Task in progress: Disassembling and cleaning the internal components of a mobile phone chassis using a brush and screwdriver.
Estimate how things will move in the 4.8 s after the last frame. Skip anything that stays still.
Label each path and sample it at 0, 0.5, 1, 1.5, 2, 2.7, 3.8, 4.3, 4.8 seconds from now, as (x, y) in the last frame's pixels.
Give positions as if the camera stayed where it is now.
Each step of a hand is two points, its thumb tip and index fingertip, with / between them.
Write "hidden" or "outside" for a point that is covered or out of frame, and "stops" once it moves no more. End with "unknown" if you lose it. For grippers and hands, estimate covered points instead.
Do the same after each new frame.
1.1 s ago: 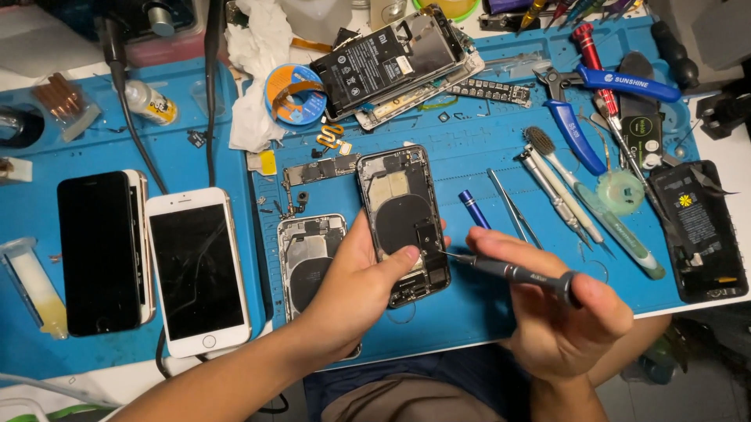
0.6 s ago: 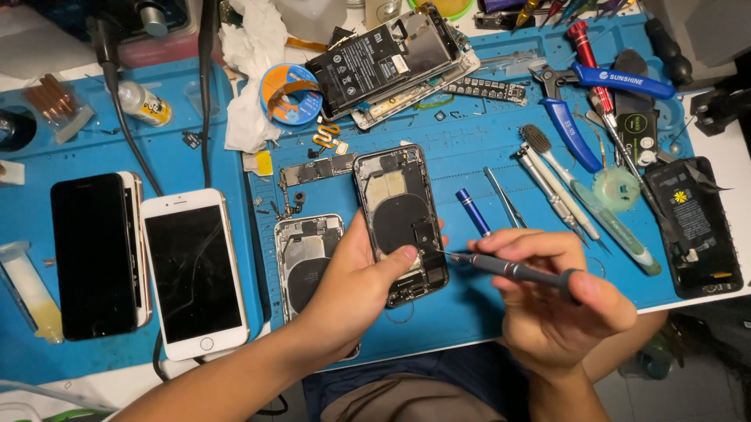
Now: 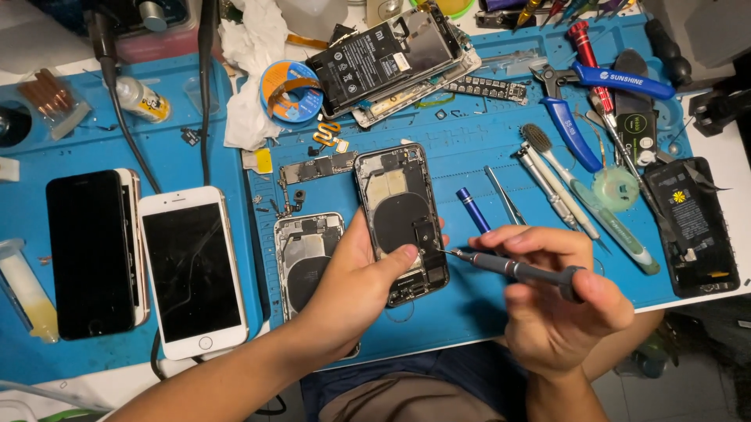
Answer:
right hand: (521, 290)/(581, 284) (519, 286)/(581, 285) (514, 277)/(583, 277) (502, 281)/(583, 289) (509, 289)/(580, 288) (490, 293)/(573, 303) (514, 293)/(593, 295) (514, 293)/(587, 299) (508, 294)/(591, 310)

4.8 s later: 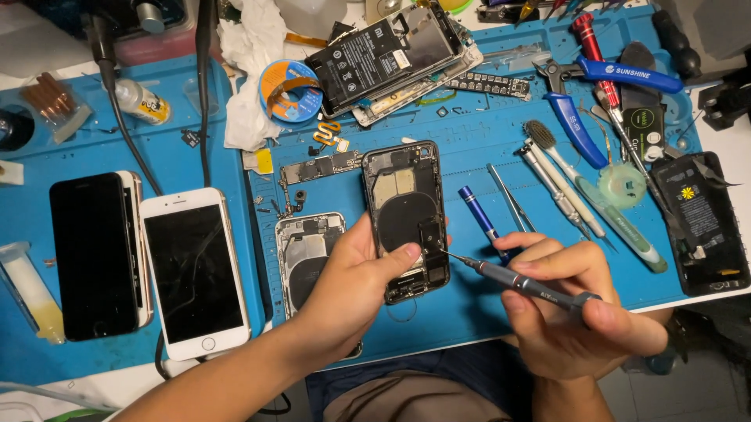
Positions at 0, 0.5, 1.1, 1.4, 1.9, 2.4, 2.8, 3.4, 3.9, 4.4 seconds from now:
open black phone chassis: (406, 219) (413, 220) (409, 219) (410, 219) (409, 218) (409, 217) (409, 217) (418, 232) (361, 257) (425, 249)
gray precision screwdriver: (520, 282) (532, 249) (521, 283) (520, 280) (522, 280) (523, 278) (523, 283) (528, 263) (508, 267) (511, 269)
left hand: (420, 247)/(422, 203) (419, 233)/(435, 215) (369, 198)/(434, 202) (372, 198)/(435, 206) (372, 198)/(434, 203) (372, 198)/(435, 203) (372, 196)/(437, 206) (378, 207)/(415, 195) (396, 250)/(399, 272) (383, 221)/(386, 255)
right hand: (510, 294)/(594, 311) (530, 260)/(616, 243) (522, 297)/(602, 313) (512, 287)/(601, 310) (529, 294)/(604, 304) (533, 300)/(605, 301) (531, 295)/(595, 298) (547, 250)/(585, 195) (508, 250)/(482, 260) (515, 249)/(489, 252)

